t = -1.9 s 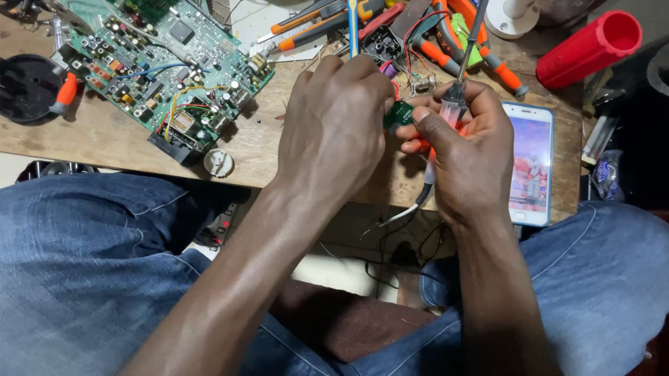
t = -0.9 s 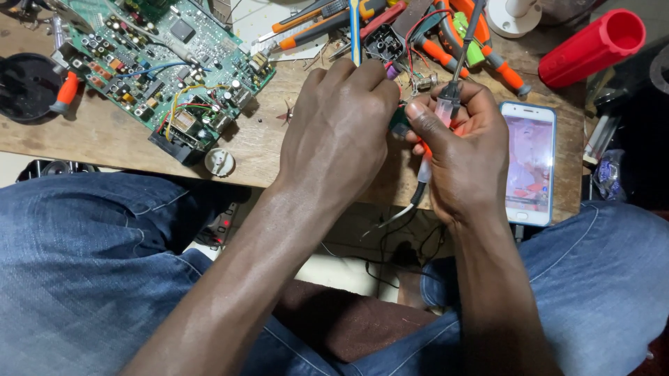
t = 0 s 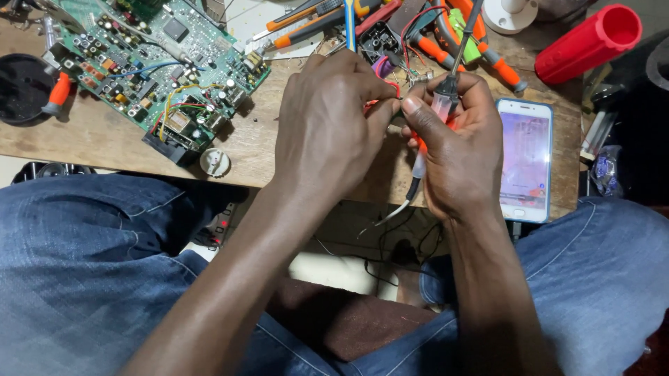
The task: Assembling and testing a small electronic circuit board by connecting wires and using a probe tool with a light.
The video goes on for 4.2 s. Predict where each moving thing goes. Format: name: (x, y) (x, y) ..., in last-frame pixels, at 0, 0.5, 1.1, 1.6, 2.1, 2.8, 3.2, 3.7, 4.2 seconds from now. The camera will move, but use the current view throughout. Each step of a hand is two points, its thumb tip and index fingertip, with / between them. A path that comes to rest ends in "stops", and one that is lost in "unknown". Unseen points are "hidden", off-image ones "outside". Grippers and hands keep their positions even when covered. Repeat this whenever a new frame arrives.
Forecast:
soldering iron with light-up handle: (445, 93) (447, 92) (447, 92) (448, 96) (478, 142) (440, 201) (440, 203) (437, 206) (433, 215)
right hand: (405, 100)/(432, 88) (405, 100)/(432, 87) (405, 102)/(434, 88) (410, 100)/(433, 92) (449, 144)/(456, 132) (429, 201)/(422, 203) (429, 204)/(419, 213) (425, 206)/(413, 231) (420, 213)/(411, 258)

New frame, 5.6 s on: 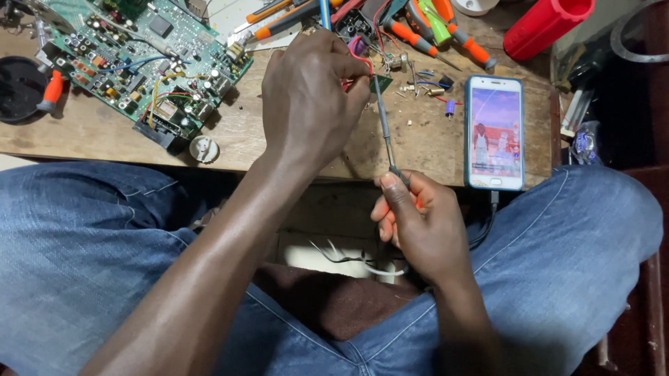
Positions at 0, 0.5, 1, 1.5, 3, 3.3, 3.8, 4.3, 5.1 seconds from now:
small green circuit board with wires: (380, 85) (380, 86) (378, 87) (378, 89) (375, 91) (375, 92) (371, 110) (376, 104) (385, 100)
purple cylindrical battery: (356, 46) (356, 46) (356, 46) (356, 46) (356, 46) (363, 53) (374, 74) (371, 65) hidden
left hand: (367, 77)/(366, 69) (362, 72)/(364, 66) (362, 71)/(365, 69) (362, 73)/(366, 69) (356, 67)/(360, 75) (355, 69)/(358, 73) (337, 82)/(343, 109) (356, 82)/(366, 88) (350, 79)/(347, 101)

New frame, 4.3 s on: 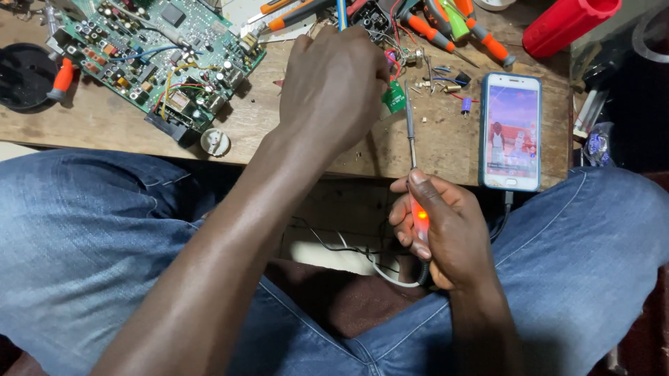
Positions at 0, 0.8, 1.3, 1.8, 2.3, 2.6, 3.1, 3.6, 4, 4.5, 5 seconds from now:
small green circuit board with wires: (393, 98) (403, 95) (407, 94) (412, 91) stops
left hand: (374, 75)/(384, 82) (368, 72)/(365, 95) (372, 67)/(372, 75) (383, 63)/(395, 81) (377, 72)/(377, 74) (373, 76)/(375, 79) (373, 72)/(375, 78) (377, 64)/(386, 69) (381, 65)/(385, 68) (381, 62)/(382, 69) (379, 66)/(379, 73)

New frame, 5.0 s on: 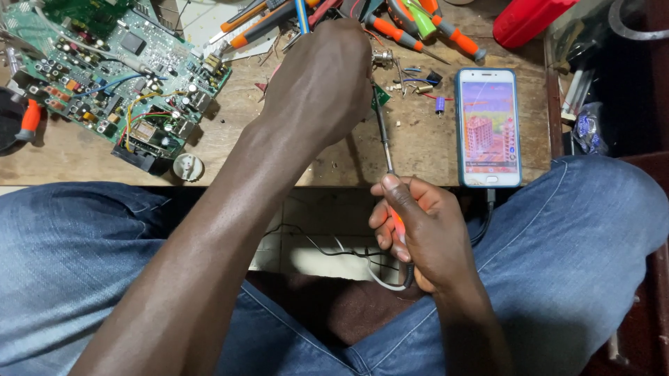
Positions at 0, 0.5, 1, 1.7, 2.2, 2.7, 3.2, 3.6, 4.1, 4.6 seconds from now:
soldering iron with light-up handle: (392, 179) (394, 178) (401, 177) (414, 65) (417, 40) (405, 50) (390, 55) (428, 68) (436, 123) (422, 123)
small green circuit board with wires: (379, 97) (380, 98) (377, 97) (369, 86) (357, 69) (347, 70) (328, 50) (326, 54) stops
purple cylindrical battery: hidden hidden hidden hidden hidden (337, 40) (347, 51) (356, 79) stops
left hand: (344, 75)/(343, 83) (347, 75)/(345, 82) (346, 71)/(350, 81) (338, 62)/(342, 64) (333, 73)/(332, 65) (319, 75)/(321, 43) (319, 68)/(327, 42) (306, 52)/(318, 40) (300, 55)/(315, 50) (300, 56)/(318, 47)
right hand: (386, 178)/(373, 196) (385, 179)/(376, 195) (393, 176)/(379, 193) (381, 91)/(400, 87) (375, 71)/(397, 54) (360, 69)/(384, 61) (341, 81)/(367, 70) (408, 92)/(392, 85) (435, 133)/(452, 181) (420, 131)/(435, 172)

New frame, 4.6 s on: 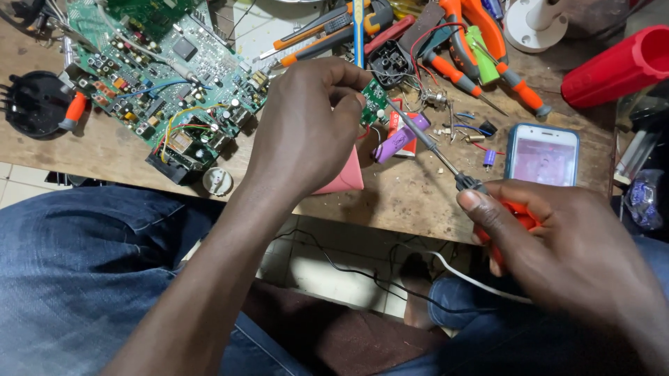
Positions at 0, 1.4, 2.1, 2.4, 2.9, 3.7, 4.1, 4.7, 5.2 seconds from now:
soldering iron with light-up handle: (469, 187) (441, 185) (441, 184) (442, 185) (443, 184) (446, 179) (445, 184) (447, 185) (438, 189)
left hand: (350, 97)/(370, 88) (353, 93)/(362, 84) (352, 93)/(361, 83) (351, 94)/(362, 84) (354, 95)/(363, 84) (350, 92)/(361, 83) (351, 91)/(360, 82) (349, 92)/(362, 81) (354, 89)/(363, 75)
right hand: (467, 197)/(474, 241) (431, 196)/(461, 233) (429, 203)/(461, 233) (434, 203)/(462, 230) (432, 205)/(459, 229) (435, 197)/(464, 228) (435, 203)/(467, 241) (441, 203)/(466, 232) (429, 207)/(465, 245)

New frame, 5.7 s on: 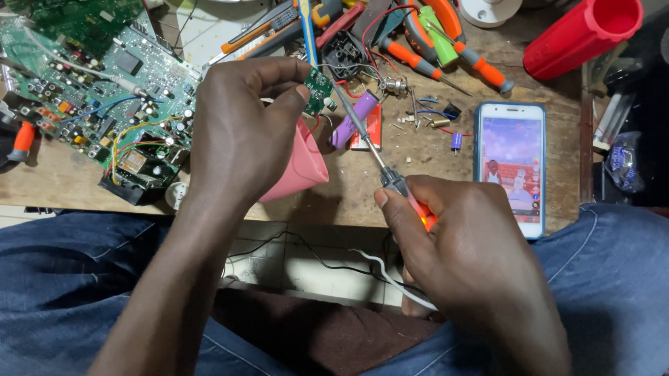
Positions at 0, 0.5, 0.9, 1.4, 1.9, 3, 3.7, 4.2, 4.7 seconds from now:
right hand: (383, 196)/(422, 244) (378, 197)/(416, 245) (372, 193)/(392, 248) (367, 195)/(397, 246) (367, 194)/(394, 243) (382, 188)/(415, 235) (387, 187)/(416, 229) (397, 189)/(430, 238) (391, 193)/(428, 236)

